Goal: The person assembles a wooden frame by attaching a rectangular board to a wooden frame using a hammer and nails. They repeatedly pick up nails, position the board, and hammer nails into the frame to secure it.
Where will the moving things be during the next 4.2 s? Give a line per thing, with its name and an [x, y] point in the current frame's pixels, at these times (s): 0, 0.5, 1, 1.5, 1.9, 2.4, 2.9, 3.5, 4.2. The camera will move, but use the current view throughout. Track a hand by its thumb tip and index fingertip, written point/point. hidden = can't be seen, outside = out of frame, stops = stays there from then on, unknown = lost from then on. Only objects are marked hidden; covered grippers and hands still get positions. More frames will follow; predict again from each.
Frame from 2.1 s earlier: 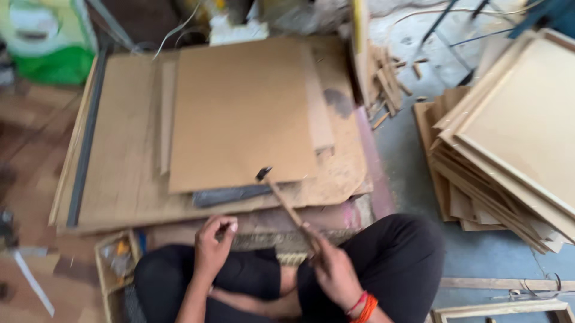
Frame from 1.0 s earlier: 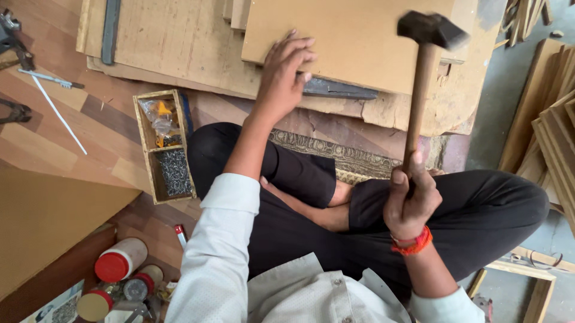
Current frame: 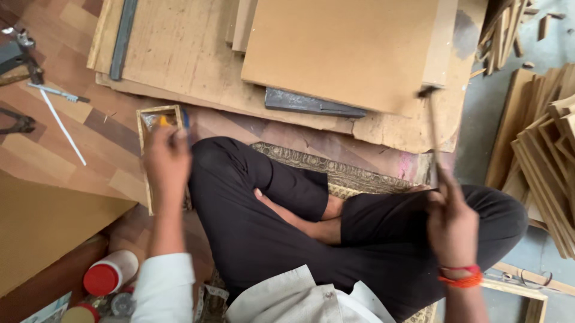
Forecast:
wooden-handled hammer: [434, 139] [405, 133] [357, 138] [350, 133] [371, 128] [327, 192] [332, 219] stops
rectangular brown board on frame: [341, 43] [341, 43] [341, 43] [312, 47] [309, 50] [308, 39] [307, 22] [333, 20] [347, 38]
left hand: [191, 141]/[187, 135] [176, 181]/[172, 178] [288, 102]/[286, 96] [312, 102]/[308, 98] [300, 94]/[307, 83] [303, 107]/[317, 102] [279, 103]/[257, 81] [234, 98]/[234, 81] [181, 185]/[181, 178]
right hand: [427, 192]/[436, 166] [411, 185]/[417, 158] [373, 190]/[375, 168] [376, 191]/[375, 168] [380, 188]/[380, 166] [347, 232]/[341, 211] [370, 111]/[387, 89] [268, 158]/[273, 127] [319, 100]/[321, 96]

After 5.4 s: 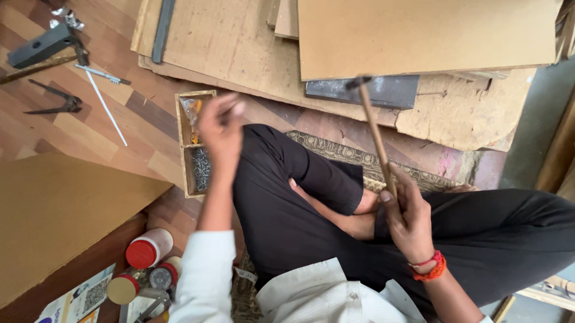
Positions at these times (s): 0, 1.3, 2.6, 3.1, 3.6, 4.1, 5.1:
wooden-handled hammer: [376, 136] [349, 104] [394, 114] [388, 110] [391, 118] [413, 100] [458, 113]
rectangular brown board on frame: [424, 31] [421, 20] outside outside [396, 38] [395, 38] [393, 15]
left hand: [242, 108]/[236, 103] [304, 73]/[308, 55] [215, 165]/[212, 156] [209, 126]/[207, 120] [349, 73]/[346, 69] [337, 68]/[342, 55] [228, 114]/[225, 107]
right hand: [385, 193]/[395, 166] [384, 169]/[382, 146] [406, 169]/[413, 145] [404, 174]/[408, 154] [403, 171]/[409, 146] [412, 170]/[416, 145] [457, 171]/[466, 146]

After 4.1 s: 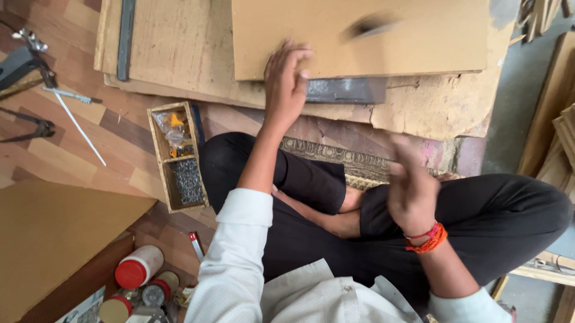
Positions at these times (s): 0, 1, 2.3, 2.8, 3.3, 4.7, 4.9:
wooden-handled hammer: [384, 94] [432, 102] [388, 120] [471, 114] [382, 125] [366, 124] [365, 124]
rectangular brown board on frame: [359, 32] [356, 9] [336, 29] [336, 33] [337, 25] [293, 41] [291, 39]
left hand: [306, 67]/[309, 54] [202, 124]/[198, 117] [345, 72]/[342, 72] [331, 73]/[341, 55] [324, 78]/[333, 51] [271, 100]/[271, 93] [326, 80]/[321, 76]
right hand: [388, 166]/[390, 140] [436, 161]/[442, 136] [404, 176]/[407, 151] [412, 179]/[423, 156] [401, 183]/[405, 153] [384, 179]/[387, 152] [387, 182]/[388, 156]

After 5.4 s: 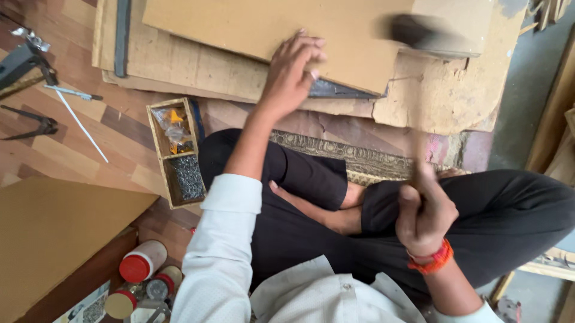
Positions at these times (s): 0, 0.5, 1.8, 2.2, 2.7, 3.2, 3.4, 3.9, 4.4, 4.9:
wooden-handled hammer: [418, 106] [356, 118] [408, 117] [402, 118] [408, 110] [435, 98] [400, 112] [387, 155] [358, 225] [358, 225]
rectangular brown board on frame: [287, 29] [286, 20] [279, 10] [279, 10] [274, 16] [275, 8] [274, 8] outside outside [393, 6]
left hand: [316, 73]/[321, 60] [309, 68]/[316, 51] [188, 167]/[185, 165] [325, 74]/[323, 72] [367, 74]/[362, 68] [347, 64]/[367, 33] [348, 65]/[371, 31] [314, 57]/[296, 31] [231, 45]/[200, 45] [215, 64]/[211, 48]
right hand: [402, 173]/[405, 161] [384, 180]/[388, 152] [415, 177]/[422, 147] [412, 178]/[419, 148] [416, 179]/[423, 151] [432, 183]/[447, 157] [417, 184]/[422, 161] [399, 219]/[402, 184] [404, 194]/[401, 169] [365, 119]/[357, 112]

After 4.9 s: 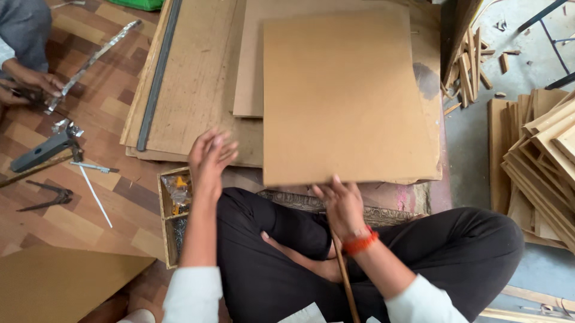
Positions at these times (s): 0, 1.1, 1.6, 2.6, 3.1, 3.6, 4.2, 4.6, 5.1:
wooden-handled hammer: [344, 274] [343, 217] [336, 179] [342, 185] [302, 174] [434, 172] [377, 162] [349, 170] [323, 169]
rectangular brown board on frame: [343, 99] [326, 108] [326, 108] [316, 114] [308, 108] [297, 112] [297, 112] [297, 112] [301, 115]
left hand: [218, 141]/[215, 130] [187, 226]/[185, 225] [254, 137]/[251, 134] [258, 144]/[258, 130] [258, 144]/[258, 133] [195, 236]/[193, 229] [188, 225]/[185, 224] [178, 227]/[180, 221] [288, 140]/[283, 139]
right hand: [337, 177]/[331, 173] [350, 245]/[359, 209] [353, 225]/[355, 200] [335, 208]/[327, 186] [331, 215]/[324, 191] [434, 213]/[441, 188] [387, 218]/[394, 191] [361, 224]/[368, 195] [353, 216]/[348, 193]

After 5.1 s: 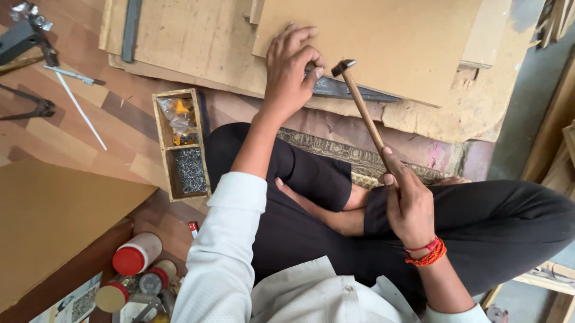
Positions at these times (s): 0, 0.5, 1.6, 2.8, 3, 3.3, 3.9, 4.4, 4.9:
wooden-handled hammer: [365, 115] [419, 125] [376, 120] [392, 119] [377, 126] [383, 113] [416, 143] [409, 161] [409, 144]
rectangular brown board on frame: [367, 38] [364, 42] [364, 35] [335, 32] [335, 32] [331, 37] [329, 40] [333, 30] [333, 30]
left hand: [320, 68]/[315, 65] [308, 66]/[316, 53] [304, 66]/[312, 44] [241, 110]/[240, 101] [323, 72]/[321, 68] [335, 80]/[329, 73] [319, 70]/[330, 43] [225, 112]/[219, 103] [198, 171]/[195, 167]
right hand: [387, 175]/[389, 149] [396, 168]/[402, 146] [391, 174]/[385, 148] [407, 181]/[414, 157] [394, 182]/[399, 158] [398, 179]/[401, 156] [407, 186]/[410, 170] [422, 215]/[427, 190] [421, 207]/[427, 181]

